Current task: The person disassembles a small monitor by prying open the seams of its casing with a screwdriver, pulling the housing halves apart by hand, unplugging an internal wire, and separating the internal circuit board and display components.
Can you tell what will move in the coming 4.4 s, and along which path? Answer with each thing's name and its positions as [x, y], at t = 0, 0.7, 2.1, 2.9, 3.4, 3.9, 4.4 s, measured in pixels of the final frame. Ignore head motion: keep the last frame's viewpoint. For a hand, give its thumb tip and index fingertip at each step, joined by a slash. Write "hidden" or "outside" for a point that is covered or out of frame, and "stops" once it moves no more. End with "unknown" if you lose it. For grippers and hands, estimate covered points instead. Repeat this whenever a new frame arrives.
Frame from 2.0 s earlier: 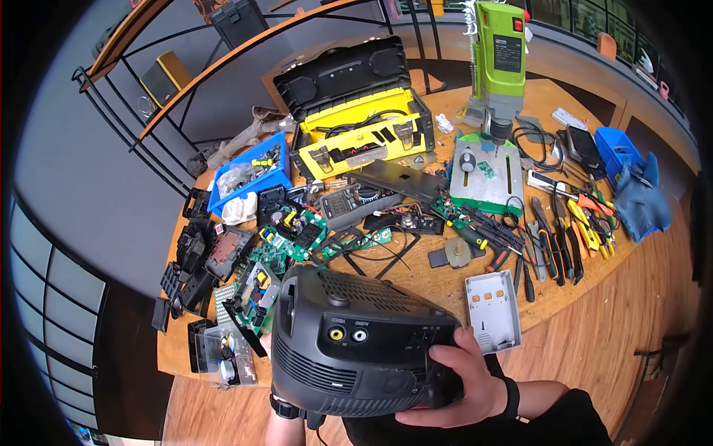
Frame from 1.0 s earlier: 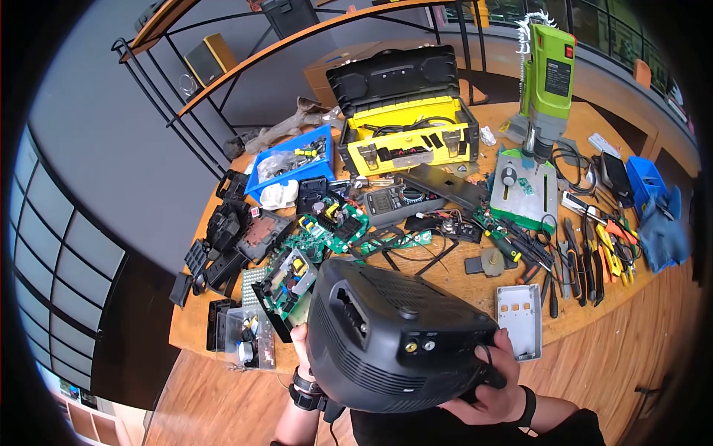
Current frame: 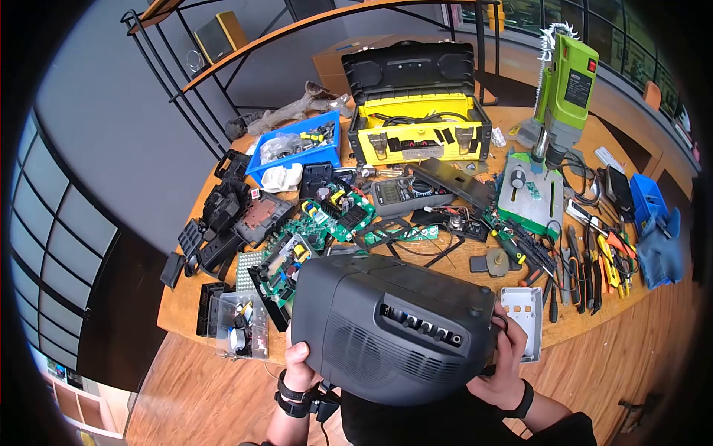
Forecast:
left hand: [300, 343]/[320, 309] [295, 337]/[319, 310] [325, 347]/[325, 309] [329, 338]/[325, 302] unknown
right hand: [460, 364]/[495, 328] [455, 372]/[488, 344] [449, 359]/[485, 301] [479, 304]/[479, 293] [469, 303]/[474, 294] [466, 305]/[470, 295] [463, 325]/[462, 292]

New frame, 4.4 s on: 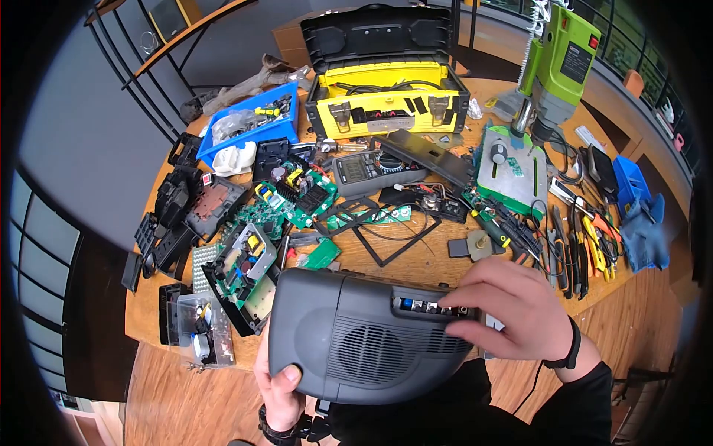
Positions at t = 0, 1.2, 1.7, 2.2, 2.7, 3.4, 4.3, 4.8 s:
small black CRT monitor: [368, 336] [357, 330] [333, 334] [334, 334] [335, 328] [368, 303] [394, 305] [391, 304]
left hand: [292, 365]/[285, 311] [311, 399]/[329, 275] [314, 377]/[324, 278] [315, 374]/[315, 274] [304, 357]/[314, 268] [341, 372]/[310, 230] [349, 324]/[329, 215] [337, 274]/[347, 261]
right hand: [455, 337]/[453, 299] [422, 374]/[396, 278] [372, 398]/[343, 279] [380, 380]/[340, 283] [384, 375]/[339, 277] [435, 343]/[401, 228] [436, 319]/[441, 229] [410, 341]/[431, 300]

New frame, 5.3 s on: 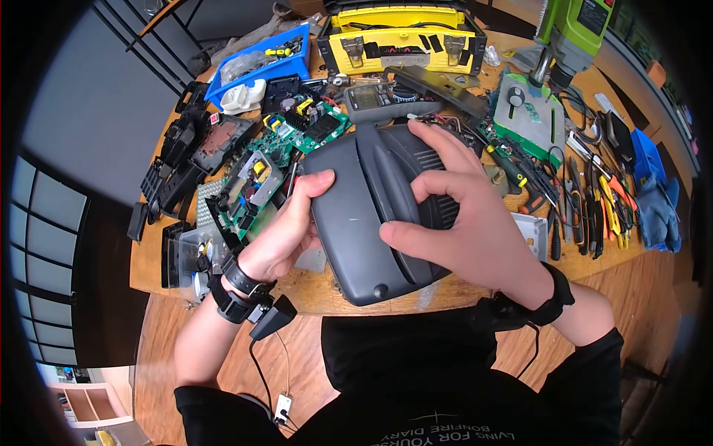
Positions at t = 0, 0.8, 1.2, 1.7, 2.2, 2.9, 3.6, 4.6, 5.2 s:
small black CRT monitor: [392, 212] [402, 216] [399, 213] [392, 208] [393, 211] [395, 199] [413, 178] [394, 159] [394, 157]
left hand: [326, 165]/[351, 182] [369, 332]/[348, 177] [386, 314]/[376, 243] [381, 299]/[369, 259] [376, 324]/[369, 257] [379, 283]/[387, 203] [404, 223]/[373, 96] [355, 227]/[380, 110] [365, 237]/[377, 117]
right hand: [395, 235]/[422, 214] [383, 253]/[413, 229] [434, 274]/[433, 251] [430, 266]/[439, 251] [432, 273]/[430, 254] [443, 271]/[415, 213] [446, 246]/[425, 144] [434, 232]/[409, 117] [430, 233]/[420, 115]

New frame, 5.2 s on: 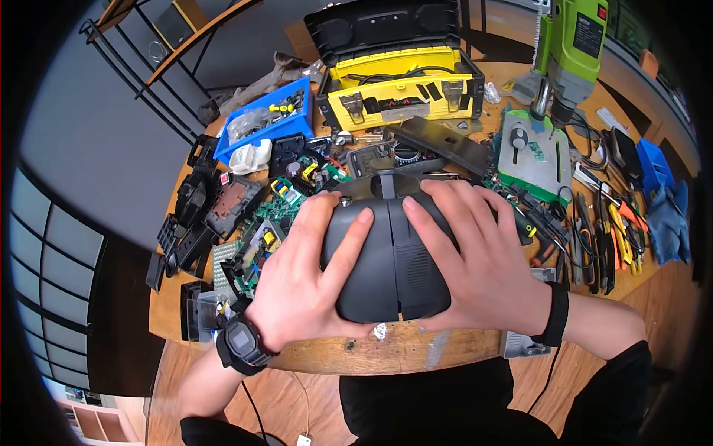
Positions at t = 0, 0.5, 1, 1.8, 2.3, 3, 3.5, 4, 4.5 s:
small black CRT monitor: [390, 248] [400, 252] [408, 266] [406, 274] [388, 273] [433, 254] [418, 254] [429, 257] [449, 284]
left hand: [368, 317]/[368, 214] [365, 336]/[375, 250] [384, 365]/[366, 302] [330, 294]/[355, 272] [350, 317]/[343, 274] [372, 307]/[358, 258] [386, 332]/[351, 257] [358, 367]/[307, 295] [376, 406]/[325, 337]
right hand: [429, 312]/[410, 210] [433, 325]/[411, 239] [443, 339]/[421, 291] [441, 343]/[432, 318] [445, 334]/[435, 299] [490, 336]/[562, 242] unknown

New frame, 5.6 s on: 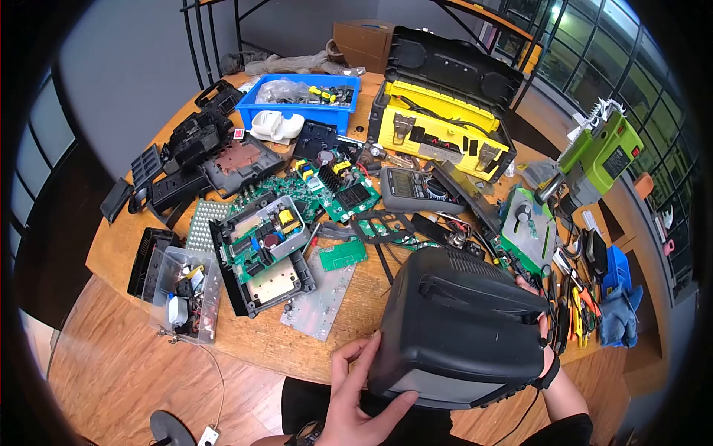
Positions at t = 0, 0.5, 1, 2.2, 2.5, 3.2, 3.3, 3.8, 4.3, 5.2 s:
small black CRT monitor: [459, 327] [463, 314] [437, 322] [444, 292] [448, 275] [448, 260] [448, 258] [438, 227] [463, 260] [437, 312]
left hand: [406, 392]/[378, 333] [395, 360]/[376, 308] [429, 372]/[378, 280] [406, 322]/[382, 240] [387, 331]/[389, 229] [413, 333]/[419, 251] [412, 329]/[418, 249] [387, 284]/[343, 196] [417, 297]/[363, 206] [382, 329]/[347, 241]
right hand: [530, 314]/[517, 287] [487, 351]/[505, 283] [471, 363]/[524, 286] [483, 339]/[535, 235] [485, 333]/[532, 222] [482, 335]/[531, 217] [476, 335]/[537, 212] [475, 301]/[526, 184] [525, 279]/[535, 189] [511, 275]/[495, 231]

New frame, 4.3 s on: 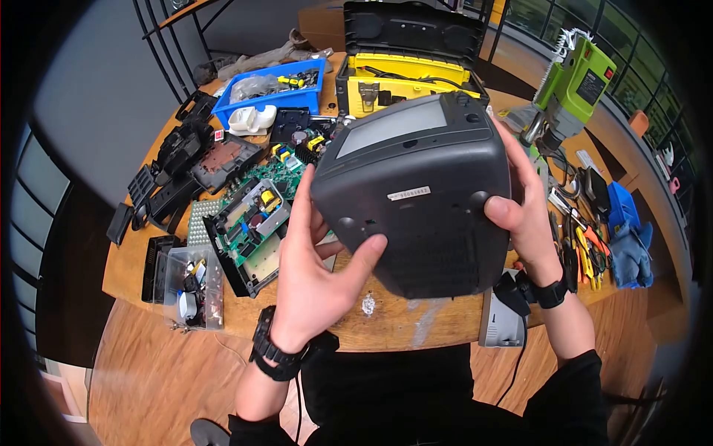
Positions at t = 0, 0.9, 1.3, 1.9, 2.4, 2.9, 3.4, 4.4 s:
small black CRT monitor: [414, 195] [403, 254] [403, 256] [402, 258] [402, 254] [402, 252] [401, 254] [384, 252]
left hand: [378, 241]/[312, 165] [350, 277]/[301, 197] [348, 276]/[306, 202] [342, 266]/[308, 207] [340, 258]/[308, 203] [343, 250]/[313, 200] [343, 251]/[312, 201] [347, 265]/[295, 216]
right hand: [481, 202]/[488, 116] [473, 204]/[459, 168] [471, 204]/[453, 174] [461, 204]/[451, 181] [459, 197]/[444, 180] [460, 191]/[443, 186] [459, 191]/[435, 193] [427, 219]/[441, 183]

